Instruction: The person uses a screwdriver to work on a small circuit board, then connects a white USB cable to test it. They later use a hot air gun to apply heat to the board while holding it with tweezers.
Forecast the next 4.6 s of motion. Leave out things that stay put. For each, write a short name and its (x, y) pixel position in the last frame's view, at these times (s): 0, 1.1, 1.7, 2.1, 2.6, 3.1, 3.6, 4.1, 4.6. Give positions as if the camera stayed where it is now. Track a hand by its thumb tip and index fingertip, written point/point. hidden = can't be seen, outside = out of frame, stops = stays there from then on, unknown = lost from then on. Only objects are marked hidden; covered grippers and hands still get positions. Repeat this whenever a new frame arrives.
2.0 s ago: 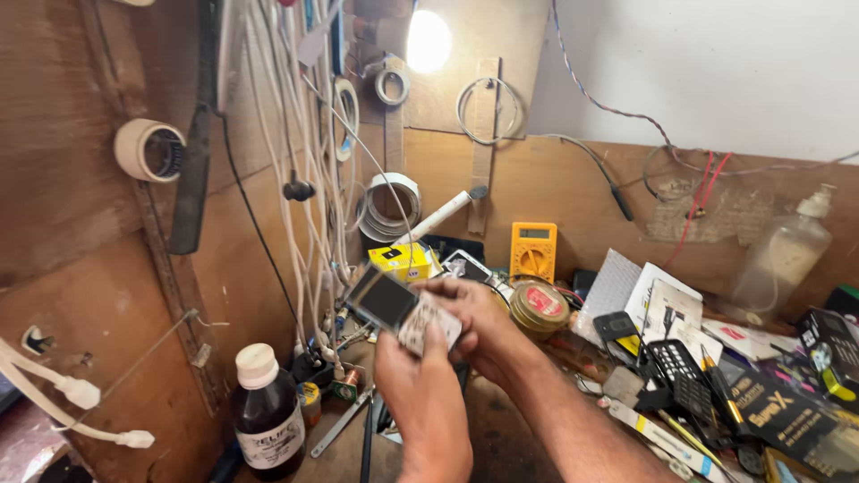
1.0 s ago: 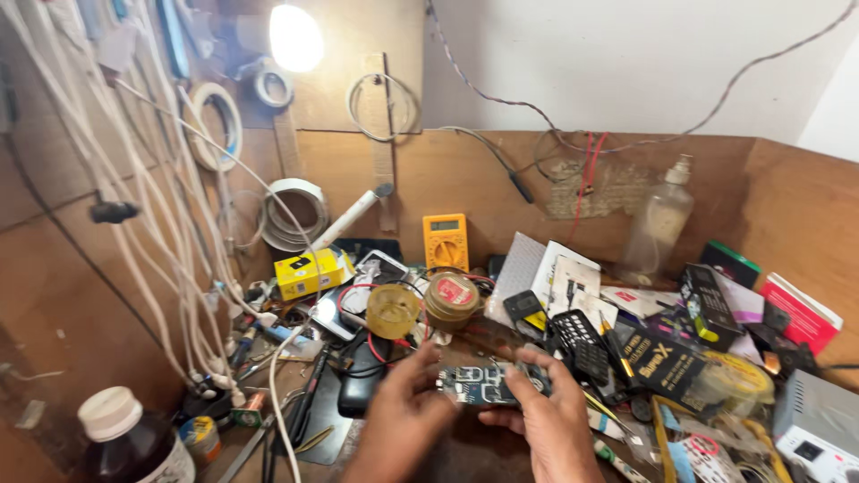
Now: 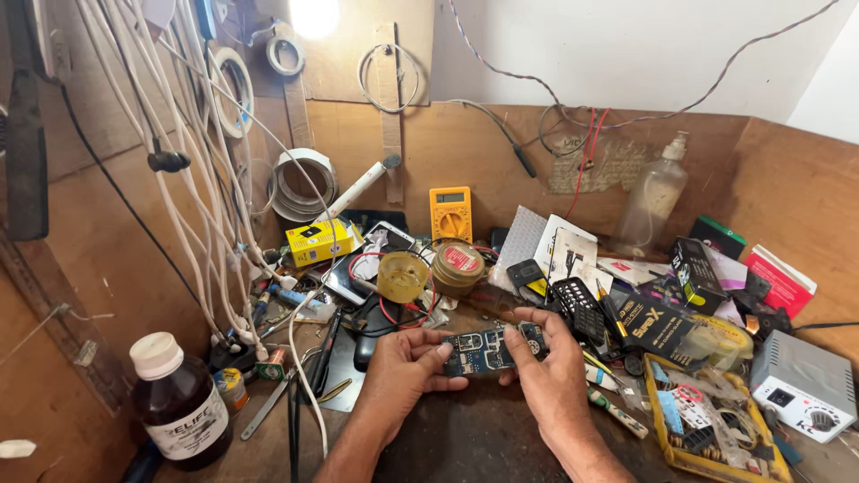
small phone circuit board: (491, 350) (488, 342) (471, 357) (461, 353) stops
purple-handled soldering iron: hidden hidden hidden hidden outside outside outside (669, 303) (692, 316)
left hand: (446, 343)/(454, 340) (437, 352)/(447, 332) (439, 367)/(437, 333) (433, 361)/(418, 323) (653, 379)/(669, 310) outside outside/(858, 441) (636, 285)/(641, 307) (613, 319)/(614, 328)
right hand: (507, 331)/(514, 314) (508, 333)/(522, 306) (552, 318)/(580, 303) (538, 324)/(554, 306) (663, 349)/(669, 312) outside outside (678, 450)/(682, 419) (691, 313)/(680, 292)

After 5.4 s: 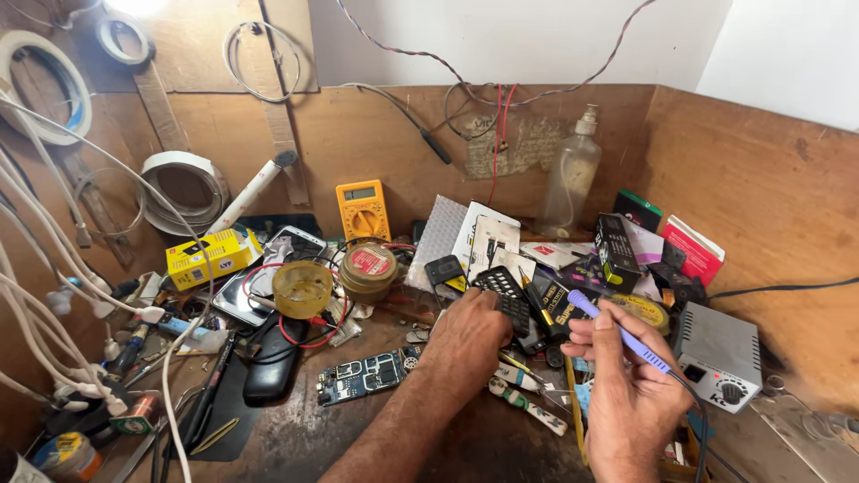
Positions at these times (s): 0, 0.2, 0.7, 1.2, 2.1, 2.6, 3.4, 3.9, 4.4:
small phone circuit board: (369, 376) (369, 376) (369, 376) (369, 376) (368, 377) (365, 375) (364, 376) (365, 374) (398, 372)
purple-handled soldering iron: (620, 333) (619, 333) (618, 336) (618, 337) (564, 385) (534, 405) (534, 409) (573, 392) (556, 360)
left hand: (488, 344)/(504, 343) (496, 339)/(508, 340) (503, 343)/(504, 334) (501, 301)/(503, 299) (416, 398)/(412, 345) (414, 392)/(404, 347) (413, 394)/(405, 354) (421, 390)/(411, 352) (382, 365)/(384, 347)
right hand: (605, 318)/(602, 303) (604, 319)/(602, 305) (603, 319)/(601, 304) (604, 321)/(603, 306) (538, 359)/(533, 338) (501, 388)/(499, 389) (502, 392)/(498, 393) (548, 367)/(537, 366) (571, 344)/(557, 351)

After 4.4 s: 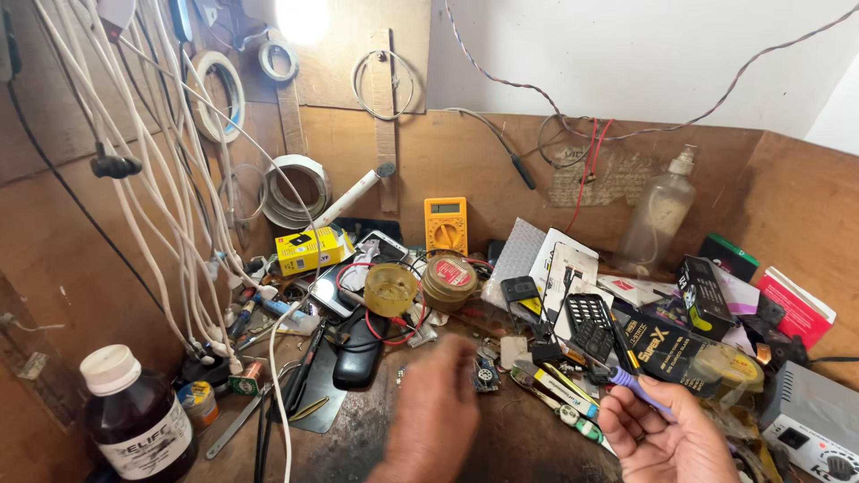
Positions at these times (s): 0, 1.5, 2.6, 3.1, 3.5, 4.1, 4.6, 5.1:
small phone circuit board: (481, 374) (434, 378) (442, 372) stops
purple-handled soldering iron: (642, 392) (606, 380) (529, 367) (526, 367) (525, 367) stops
left hand: (468, 364)/(472, 349) (443, 345)/(440, 348) (450, 345)/(455, 341) (450, 346)/(455, 341) (450, 344)/(454, 339) (448, 347)/(454, 335) stops
right hand: (653, 382)/(636, 386) (578, 361)/(561, 350) (491, 352)/(494, 344) (489, 353)/(491, 347) (487, 354)/(489, 345) stops

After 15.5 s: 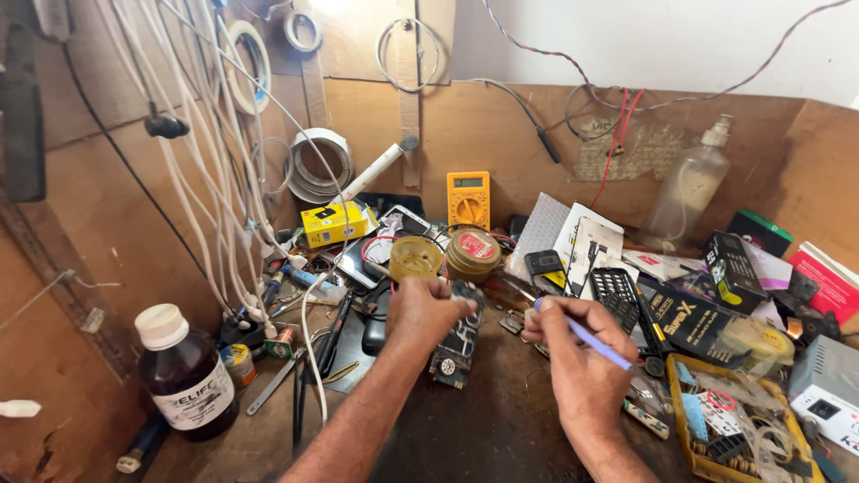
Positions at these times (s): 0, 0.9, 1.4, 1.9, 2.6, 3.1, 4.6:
small phone circuit board: (458, 335) (471, 329) (455, 356) stops
purple-handled soldering iron: (584, 335) (589, 342) (560, 340) (548, 346) (541, 348) stops
left hand: (470, 305)/(449, 304) (448, 305)/(443, 304) (468, 334)/(454, 314) (455, 332)/(452, 310) stops
right hand: (551, 304)/(546, 303) (549, 310)/(547, 302) (523, 319)/(521, 309) (509, 334)/(510, 335) (503, 338)/(504, 337) stops

